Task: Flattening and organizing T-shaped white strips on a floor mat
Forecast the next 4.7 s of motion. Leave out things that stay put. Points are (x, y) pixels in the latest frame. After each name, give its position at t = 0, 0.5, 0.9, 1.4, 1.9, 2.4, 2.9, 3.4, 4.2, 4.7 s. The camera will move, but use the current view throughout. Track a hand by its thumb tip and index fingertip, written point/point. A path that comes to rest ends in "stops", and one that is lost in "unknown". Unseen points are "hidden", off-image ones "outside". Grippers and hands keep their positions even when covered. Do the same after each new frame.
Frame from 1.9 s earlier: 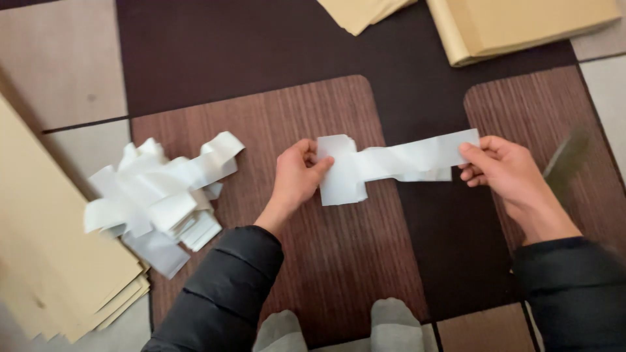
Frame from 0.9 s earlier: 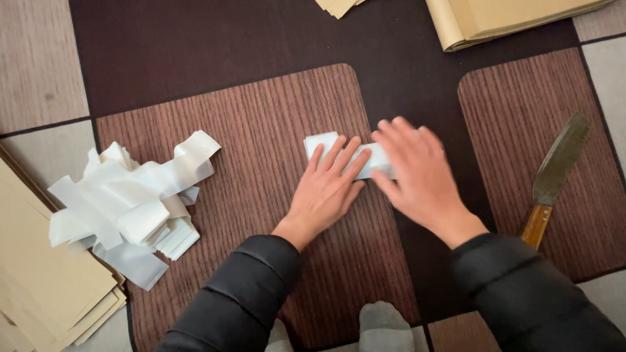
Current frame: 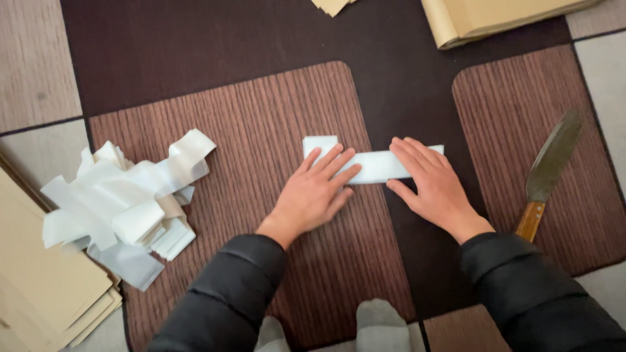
left hand: (351, 194)/(361, 165) (353, 188)/(358, 169) (350, 188)/(361, 171) (361, 201)/(370, 170) (359, 201)/(368, 166) (339, 191)/(344, 159) (339, 189)/(354, 165) (337, 193)/(350, 165) (333, 192)/(344, 166) (291, 180)/(304, 159)
right hand: (388, 184)/(391, 147) (421, 175)/(414, 142) (418, 178)/(427, 142) (420, 167)/(432, 125) (377, 193)/(373, 161) (375, 192)/(376, 160) (388, 190)/(386, 158) (409, 184)/(407, 155) (405, 173)/(418, 148) (404, 159)/(423, 127)

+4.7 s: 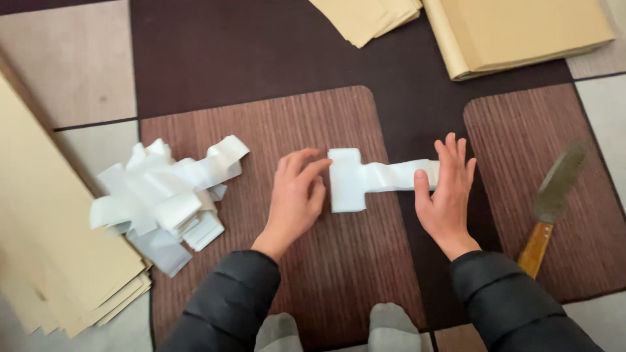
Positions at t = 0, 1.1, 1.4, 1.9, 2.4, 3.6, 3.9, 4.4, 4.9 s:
translucent white T-shaped strip: (156, 184) (152, 182) (230, 189) (330, 158) (389, 173) (384, 171) (378, 176) stops
left hand: (317, 182)/(330, 164) (155, 190)/(154, 185) (191, 173)/(183, 169) (264, 143)/(267, 151) (337, 167)/(333, 154) (337, 183)/(338, 163) (311, 184)/(313, 169) (159, 174)/(122, 176) (168, 189)/(150, 196)
right hand: (419, 171)/(437, 142) (250, 212)/(246, 149) (271, 217)/(270, 205) (422, 150)/(419, 151) (462, 159)/(465, 156) (451, 170)/(464, 158) (449, 145)/(460, 132) (297, 198)/(287, 185) (278, 218)/(269, 209)

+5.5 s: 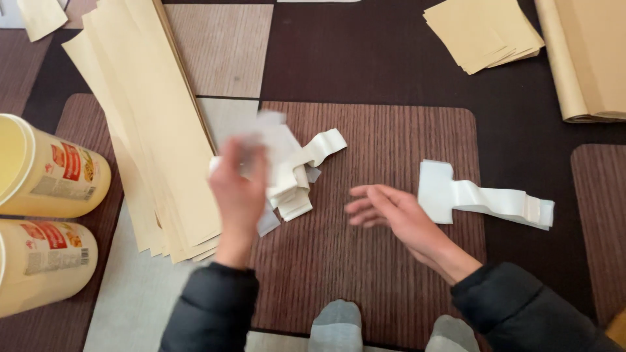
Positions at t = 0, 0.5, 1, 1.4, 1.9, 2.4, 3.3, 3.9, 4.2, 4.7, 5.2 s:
translucent white T-shaped strip: (266, 145) (378, 209) (387, 218) (388, 207) (382, 205) (391, 198) (430, 178) (436, 154) (454, 174) (467, 201) (467, 198)
translucent white T-shaped strip: (268, 149) (371, 204) (314, 182) (277, 162) (269, 167) (270, 182) stops
left hand: (261, 147)/(255, 150) (382, 230)/(366, 192) (282, 157)/(284, 163) (254, 145)/(250, 147) (259, 149)/(218, 131) (368, 219)/(385, 212) (396, 159)/(407, 161) (419, 123)/(428, 116) (412, 151)/(415, 143) (429, 187)/(421, 175) (447, 212)/(454, 191)
right hand: (371, 189)/(352, 194) (377, 186)/(367, 185) (393, 182)/(380, 173) (404, 177)/(393, 163) (404, 183)/(390, 162) (416, 175)/(396, 159) (528, 184)/(522, 183) (514, 199)/(477, 187) (536, 207)/(539, 204) (552, 213)/(551, 211) (510, 206)/(521, 188)

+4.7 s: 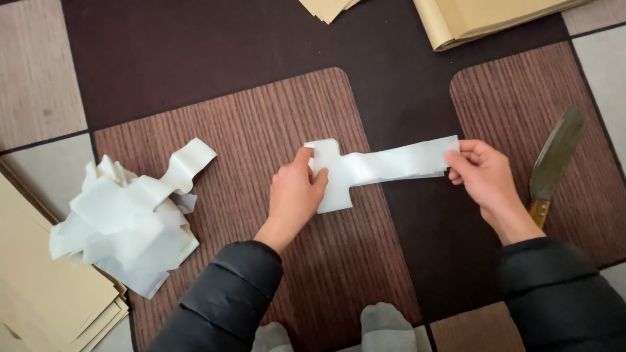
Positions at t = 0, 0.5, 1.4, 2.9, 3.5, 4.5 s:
left hand: (322, 172)/(313, 159) (345, 194)/(345, 171) (333, 199)/(343, 168) (330, 199)/(339, 161) (329, 192)/(330, 165) (324, 177)/(329, 164)
right hand: (448, 155)/(447, 152) (403, 168)/(406, 148) (401, 185)/(393, 156) (387, 188)/(377, 150) (367, 204)/(359, 173) (371, 179)/(374, 163)

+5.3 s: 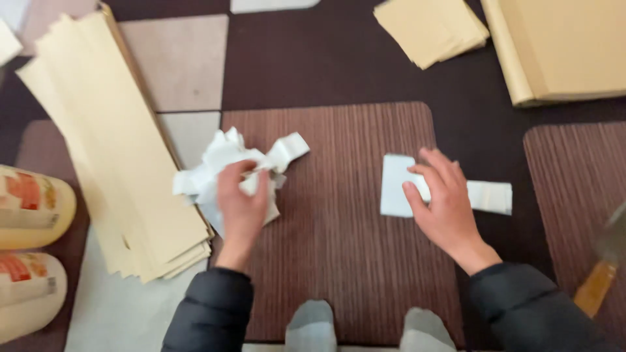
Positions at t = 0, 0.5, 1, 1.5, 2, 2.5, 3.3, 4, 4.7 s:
translucent white T-shaped strip: (223, 191) (234, 202) (336, 224) (374, 188) (396, 182) (436, 185) (434, 193) (448, 195) (433, 190)
left hand: (264, 173)/(256, 163) (224, 200)/(218, 194) (337, 200)/(337, 146) (359, 207)/(349, 200) (336, 180)/(333, 182) (381, 167)/(374, 173) (389, 180)/(380, 173) (405, 209)/(411, 195) (384, 204)/(386, 190)
right hand: (405, 185)/(410, 172) (359, 204)/(353, 188) (339, 217)/(329, 210) (376, 183)/(380, 171) (457, 164)/(454, 166) (514, 184)/(512, 189) (496, 201)/(504, 207) (492, 200)/(514, 202) (488, 195)/(517, 196)

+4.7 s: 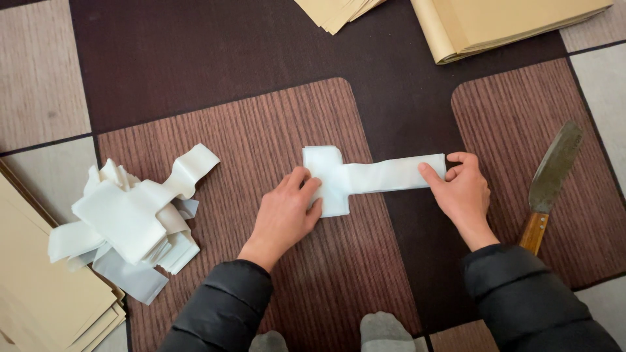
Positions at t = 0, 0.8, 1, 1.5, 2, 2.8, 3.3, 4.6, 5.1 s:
translucent white T-shaped strip: hidden hidden hidden hidden (131, 213) (131, 213) (138, 202) (200, 242) (290, 250)
translucent white T-shaped strip: hidden hidden hidden hidden hidden hidden hidden (171, 238) (103, 203)
left hand: (317, 204)/(316, 188) (340, 206)/(351, 181) (339, 207)/(351, 182) (340, 208)/(344, 178) (332, 205)/(334, 183) (302, 214)/(298, 187) (136, 208)/(97, 222) (122, 224)/(132, 224) (72, 220)/(80, 228)
right hand: (423, 168)/(450, 162) (367, 210)/(364, 178) (393, 203)/(383, 174) (404, 198)/(394, 172) (407, 196)/(399, 169) (397, 182)/(408, 145) (282, 231)/(271, 203) (229, 265)/(240, 255) (273, 242)/(286, 248)

